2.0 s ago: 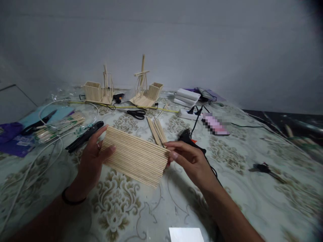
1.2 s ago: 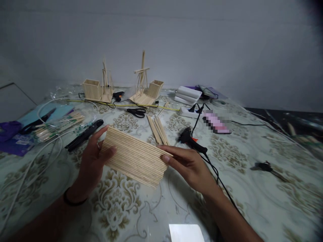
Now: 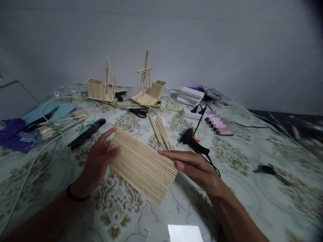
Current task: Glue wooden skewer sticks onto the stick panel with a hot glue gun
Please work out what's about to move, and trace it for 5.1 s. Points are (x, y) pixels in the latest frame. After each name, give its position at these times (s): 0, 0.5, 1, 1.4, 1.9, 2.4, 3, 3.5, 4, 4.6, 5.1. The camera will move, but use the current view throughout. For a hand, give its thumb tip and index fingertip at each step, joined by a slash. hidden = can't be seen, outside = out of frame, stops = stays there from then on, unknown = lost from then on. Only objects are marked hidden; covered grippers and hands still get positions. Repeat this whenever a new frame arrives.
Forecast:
wooden skewer panel: (142, 165) (142, 166) (143, 171) (145, 175) (147, 180) (149, 185) (151, 192) (152, 196) (152, 196) (143, 168) (141, 163)
left hand: (122, 147)/(117, 128) (122, 147)/(118, 129) (127, 151)/(123, 132) (129, 154)/(126, 135) (131, 157)/(129, 138) (133, 160)/(132, 141) (137, 167)/(138, 145) (138, 169)/(141, 148) (138, 169)/(140, 148) (128, 151)/(123, 133) (124, 148)/(118, 131)
right hand: (173, 161)/(161, 153) (173, 167)/(159, 155) (170, 165)/(154, 156) (165, 166)/(150, 155) (162, 167)/(149, 156) (161, 165)/(146, 155) (157, 167)/(145, 154) (158, 168)/(143, 152) (158, 167)/(143, 152) (159, 163)/(149, 151) (158, 160)/(151, 150)

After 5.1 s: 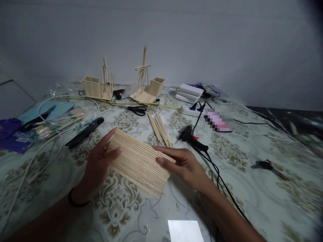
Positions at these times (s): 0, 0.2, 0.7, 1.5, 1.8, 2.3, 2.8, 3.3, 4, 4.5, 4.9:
wooden skewer panel: (139, 162) (140, 162) (141, 165) (138, 158) (139, 160) (138, 155) (137, 153) (138, 153) (141, 158) stops
left hand: (123, 146)/(116, 130) (122, 147)/(116, 130) (123, 148)/(118, 132) (120, 145)/(114, 129) (121, 146)/(115, 130) (119, 143)/(110, 127) (117, 140)/(109, 126) (112, 134)/(113, 130) (112, 135)/(111, 140) (114, 137)/(113, 146) (113, 135)/(113, 143)
right hand: (156, 158)/(150, 148) (156, 159)/(149, 148) (157, 161)/(146, 149) (159, 153)/(156, 149) (159, 154)/(157, 154) (164, 148)/(159, 142) (168, 146)/(168, 158) (167, 146)/(167, 157) (171, 145)/(168, 155) stops

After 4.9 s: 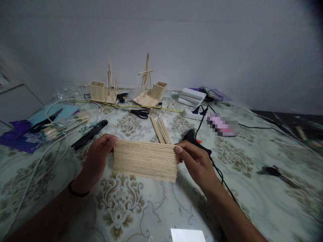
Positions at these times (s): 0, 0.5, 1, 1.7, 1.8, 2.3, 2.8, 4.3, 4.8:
wooden skewer panel: (145, 160) (140, 165) (138, 166) (139, 165) (140, 165) (140, 166) (140, 167) (139, 167) (141, 171)
left hand: (117, 136)/(117, 145) (127, 150)/(124, 156) (126, 149)/(121, 157) (128, 149)/(125, 156) (128, 150)/(125, 156) (128, 150)/(126, 159) (129, 152)/(126, 160) (125, 154)/(123, 160) (127, 157)/(128, 161)
right hand: (175, 146)/(172, 156) (171, 150)/(169, 160) (175, 149)/(166, 159) (171, 146)/(173, 163) (171, 146)/(174, 163) (171, 147)/(172, 163) (171, 147)/(172, 163) (169, 147)/(171, 163) (169, 151)/(169, 163)

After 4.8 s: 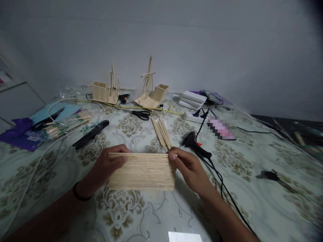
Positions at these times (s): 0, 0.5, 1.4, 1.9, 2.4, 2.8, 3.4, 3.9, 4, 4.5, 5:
wooden skewer panel: (142, 171) (143, 173) (149, 166) (151, 166) (154, 143) (140, 143) (146, 146) (149, 139) (147, 138) (131, 132) (134, 131)
left hand: (129, 157)/(130, 161) (131, 157)/(127, 165) (124, 143)/(119, 156) (126, 143)/(125, 153) (128, 145)/(126, 156) (127, 149)/(131, 159) (120, 142)/(127, 134) (126, 144)/(121, 132) (125, 142)/(119, 131) (119, 139)/(110, 130) (120, 139)/(111, 130)
right hand: (170, 153)/(170, 165) (171, 154)/(169, 167) (179, 147)/(173, 160) (176, 150)/(179, 167) (190, 139)/(181, 155) (173, 145)/(161, 143) (176, 143)/(174, 137) (191, 136)/(185, 141) (194, 135)/(184, 141) (172, 147)/(178, 151) (172, 149)/(168, 139)

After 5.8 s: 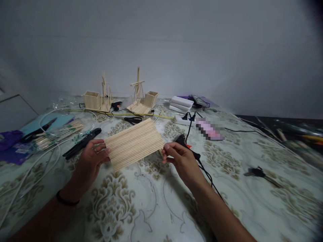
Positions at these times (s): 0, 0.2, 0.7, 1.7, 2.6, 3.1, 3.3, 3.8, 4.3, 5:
wooden skewer panel: (134, 145) (135, 144) (138, 147) (136, 146) (134, 146) (140, 142) (139, 145) (140, 144) (136, 153) (138, 149)
left hand: (113, 149)/(105, 142) (112, 148)/(105, 143) (107, 143)/(108, 139) (107, 144)/(107, 141) (104, 143)/(107, 140) stops
right hand: (164, 144)/(164, 149) (164, 145)/(163, 148) (168, 145)/(167, 145) (164, 148)/(166, 151) (167, 148)/(161, 145) (172, 150)/(166, 145) (173, 154)/(168, 146) (172, 152)/(165, 147) (169, 152)/(161, 152) (164, 158)/(163, 143)

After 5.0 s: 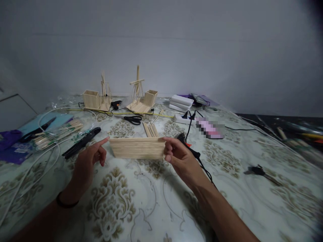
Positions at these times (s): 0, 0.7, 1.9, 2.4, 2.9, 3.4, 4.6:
wooden skewer panel: (138, 148) (132, 151) (143, 145) (135, 148) (134, 148) (127, 161) (118, 136)
left hand: (101, 143)/(108, 138) (108, 144)/(104, 146) (110, 147)/(111, 140) (109, 147)/(107, 148) (107, 143)/(106, 139) (113, 149)/(112, 145) (120, 155)/(124, 154)
right hand: (163, 157)/(163, 142) (155, 148)/(156, 162) (162, 151)/(162, 138) (164, 143)/(160, 146) (161, 149)/(161, 143) (150, 167)/(151, 160) (188, 146)/(189, 143)

